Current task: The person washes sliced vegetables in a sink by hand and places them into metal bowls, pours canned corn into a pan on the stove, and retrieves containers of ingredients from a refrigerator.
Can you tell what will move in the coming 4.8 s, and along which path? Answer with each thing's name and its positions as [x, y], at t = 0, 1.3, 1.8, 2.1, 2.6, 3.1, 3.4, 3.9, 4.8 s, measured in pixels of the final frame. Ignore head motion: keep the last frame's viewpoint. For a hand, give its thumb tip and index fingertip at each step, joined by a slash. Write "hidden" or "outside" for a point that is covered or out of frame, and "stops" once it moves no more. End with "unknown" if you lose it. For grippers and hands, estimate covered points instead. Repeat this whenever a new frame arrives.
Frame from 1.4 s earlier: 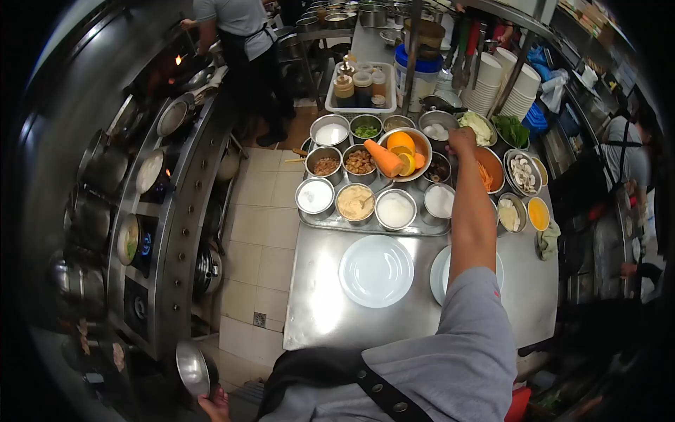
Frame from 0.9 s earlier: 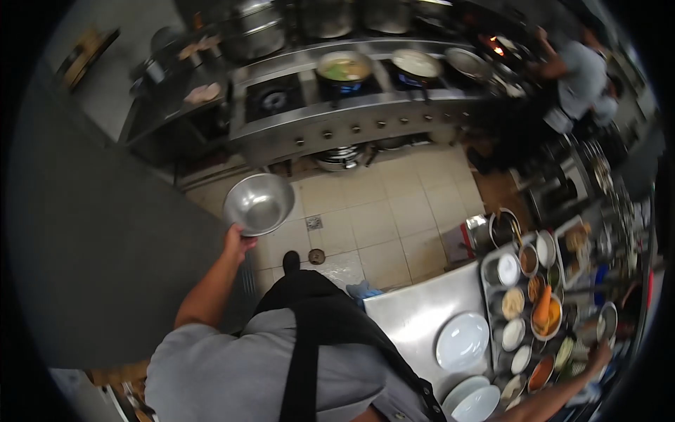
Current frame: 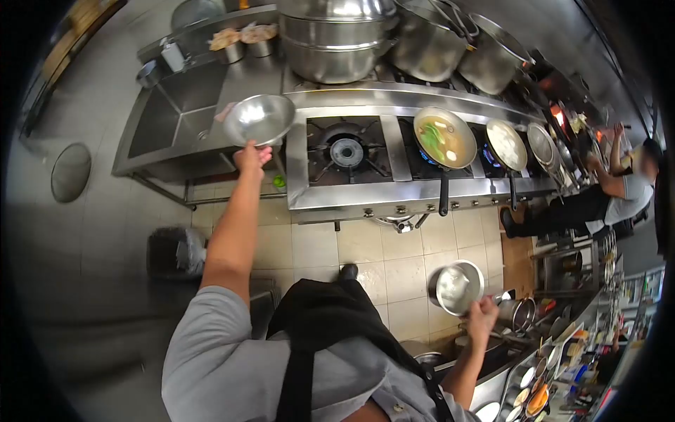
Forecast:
wide steel mixing bowl: [259, 120] [216, 72] stops
small cylindrical steel container: [456, 287] [175, 105] [162, 53] [181, 82] [187, 89] [213, 66] [190, 73] [181, 93] [156, 104]
small portion of pale vegetable slices: [452, 286] [208, 126] [213, 119] [216, 114] [221, 108] [245, 98] [261, 92] stops
left hand: [255, 140]/[260, 143] [160, 106]/[172, 102] [157, 46]/[147, 43] [174, 74]/[167, 69] [173, 89]/[184, 85] [213, 65]/[208, 55] [171, 77]/[185, 69] [162, 98]/[175, 89] [141, 110]/[155, 103]
right hand: [473, 302]/[471, 307] [186, 93]/[191, 97] [163, 49]/[158, 53] [181, 84]/[184, 89] [196, 70]/[204, 73] [242, 70]/[240, 80] [235, 84]/[246, 80] [229, 104]/[228, 94] [185, 79]/[185, 80]

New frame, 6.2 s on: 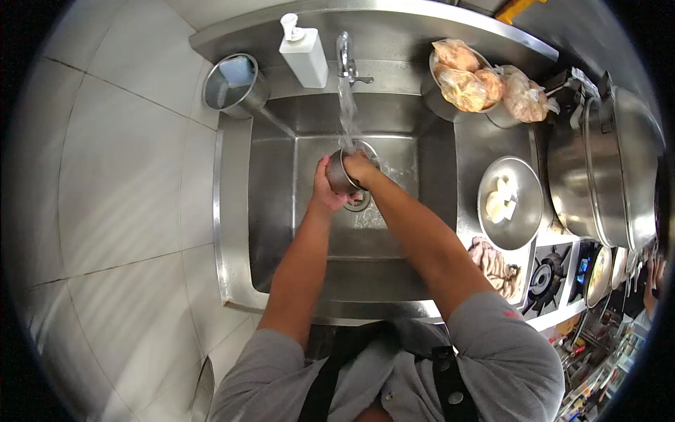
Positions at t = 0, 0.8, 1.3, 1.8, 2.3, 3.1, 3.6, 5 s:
small cylindrical steel container: [348, 169] [350, 175] [354, 173] [345, 170] [359, 178] [358, 174] [359, 195] [471, 263]
left hand: [325, 156]/[347, 158] [336, 161]/[356, 166] [330, 166]/[350, 164] [328, 158]/[338, 159] [329, 178]/[330, 179] [355, 165]/[353, 165] [335, 185]/[339, 186] [483, 259]/[480, 260]
right hand: [337, 167]/[338, 163] [348, 185]/[351, 178] [340, 170]/[337, 171] [353, 157]/[351, 160] [363, 201]/[357, 194] [388, 205]/[399, 190] [420, 271]/[425, 253] [519, 304]/[516, 293]

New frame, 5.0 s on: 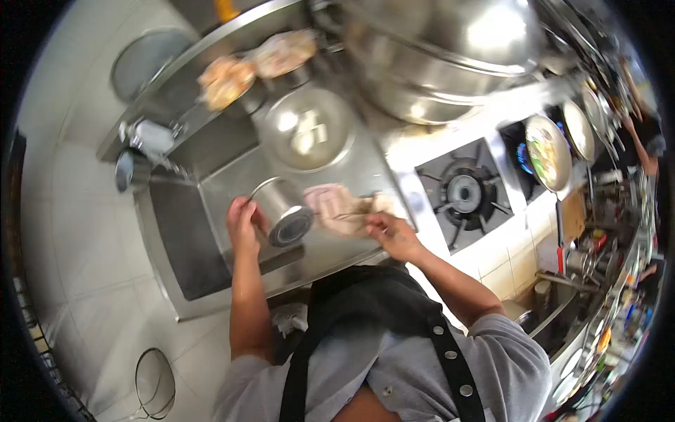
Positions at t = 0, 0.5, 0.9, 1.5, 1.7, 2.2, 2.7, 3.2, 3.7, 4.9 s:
small cylindrical steel container: [281, 212] [349, 195] stops
pink dish cloth: [344, 209] [373, 219] stops
pale frying pan with black handle: [579, 130] [579, 130] [579, 130] [579, 130] [579, 130] [579, 130] [579, 130] [579, 132] [582, 136] [566, 156]
large batch of white vegetable slices: [579, 131] [579, 131] [579, 131] [579, 131] [579, 131] [579, 131] [579, 131] [584, 134] [591, 140] [598, 216]
left hand: [249, 203]/[251, 205] [373, 221]/[368, 212] [421, 223]/[404, 214] [407, 307]/[397, 309] [427, 312]/[421, 311] [491, 312]/[488, 315] [504, 308]/[497, 308] [493, 325]/[489, 325] [496, 333]/[491, 334] [468, 360]/[458, 359]
right hand: [370, 230]/[369, 220] [469, 249]/[465, 243] [511, 277]/[511, 281] [543, 263]/[542, 260] [559, 227]/[558, 223] [549, 185]/[545, 184] [551, 185]/[549, 185] [594, 178]/[587, 183] [590, 183]/[591, 186] [589, 252]/[589, 249]

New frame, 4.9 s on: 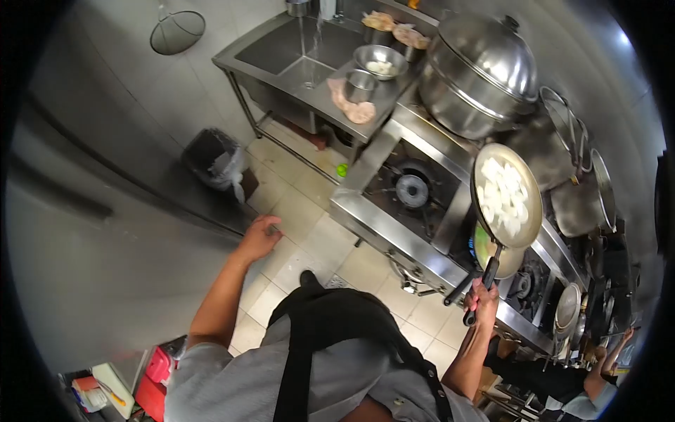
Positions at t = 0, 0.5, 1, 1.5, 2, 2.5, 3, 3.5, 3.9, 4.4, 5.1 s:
pale frying pan with black handle: [507, 196] [357, 64] [308, 56] [329, 44] [313, 42] [327, 44] [308, 49] [307, 30] [412, 114] [492, 372] [423, 357]
large batch of white vegetable slices: [503, 195] [362, 74] [306, 66] [297, 74] stops
left hand: [281, 234]/[279, 222] [252, 184]/[249, 171] [223, 151]/[218, 147] [214, 165]/[210, 161] [217, 161]/[212, 157] [222, 162]/[217, 157] [233, 156]/[230, 151] [269, 198]/[271, 189] [301, 268]/[303, 264] [401, 353]/[399, 349] [426, 303]/[425, 293]
right hand: [476, 279]/[479, 283] [349, 128]/[357, 131] [304, 73]/[307, 75] [320, 62]/[321, 62] [300, 59]/[301, 62] [310, 65]/[313, 69] [320, 67]/[322, 68] [320, 79]/[325, 82] [393, 256]/[400, 254] [440, 417]/[441, 417] [401, 381]/[401, 383]

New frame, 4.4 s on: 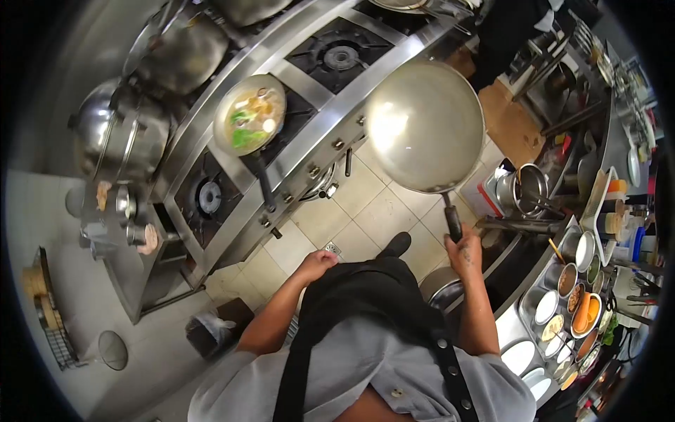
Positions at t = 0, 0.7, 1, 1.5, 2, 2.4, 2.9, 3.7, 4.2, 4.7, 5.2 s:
small cylindrical steel container: [135, 234] [135, 234] [135, 234] [135, 234] [135, 234] [135, 234] [135, 234] [135, 234] [136, 235] [118, 249] [80, 268]
pale frying pan with black handle: [425, 127] [422, 185] [393, 168] [358, 140] [352, 142] hidden hidden hidden hidden hidden hidden
dark frying pan with black handle: hidden [362, 129] [354, 132] [353, 138] [346, 147] hidden hidden hidden hidden hidden hidden
left hand: [335, 260]/[335, 259] [358, 170]/[347, 169] [349, 166]/[339, 170] [354, 166]/[349, 168] [350, 162]/[347, 165] [377, 202]/[369, 199] [292, 268]/[289, 270] [142, 265]/[139, 267] [130, 244]/[132, 247] [117, 260]/[117, 264] [86, 276]/[84, 276]
right hand: [447, 238]/[455, 232] [435, 223]/[439, 224] [414, 201]/[418, 200] [384, 165]/[384, 165] [387, 179]/[393, 176] [449, 257]/[452, 259] [449, 220]/[453, 212] [225, 259]/[227, 247] [155, 241]/[154, 235] [126, 231]/[126, 225] [129, 235]/[127, 228]

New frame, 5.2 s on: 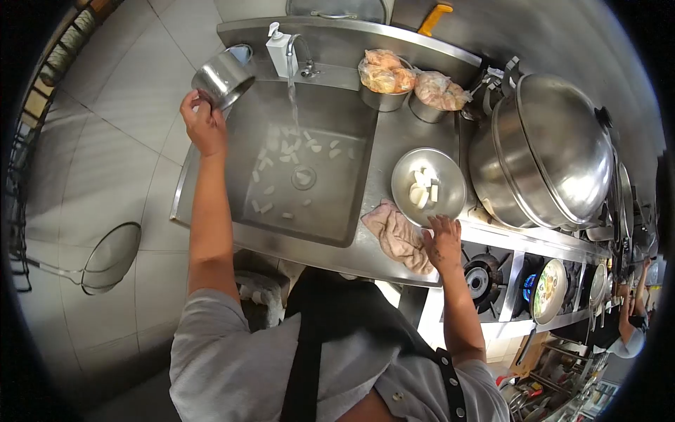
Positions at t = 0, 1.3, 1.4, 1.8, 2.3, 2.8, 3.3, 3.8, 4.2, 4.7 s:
wide steel mixing bowl: [428, 187] [429, 200] stops
small cylindrical steel container: [224, 79] [355, 112] [385, 131] [400, 150] stops
large batch of white vegetable slices: [288, 156] [288, 156] [288, 156] [288, 156] [273, 141] [271, 120] stops
handful of white vegetable slices: hidden hidden hidden hidden hidden [273, 177] [293, 138] [295, 109] [295, 117] [307, 121]
left hand: [214, 107]/[211, 101] [336, 103]/[336, 100] [364, 122]/[362, 121] [325, 115]/[323, 119] [225, 122]/[221, 110] [224, 123]/[221, 111] [285, 124]/[290, 129] [292, 103]/[305, 106] [292, 97]/[299, 100] [284, 139]/[283, 140]
right hand: [427, 234]/[431, 220] [359, 186]/[376, 166] [335, 179]/[349, 161] [317, 145]/[322, 146] [306, 141]/[320, 138] [271, 177]/[275, 171] [299, 130]/[299, 129] [296, 108]/[300, 106] [296, 105]/[295, 106] [304, 116]/[307, 108]

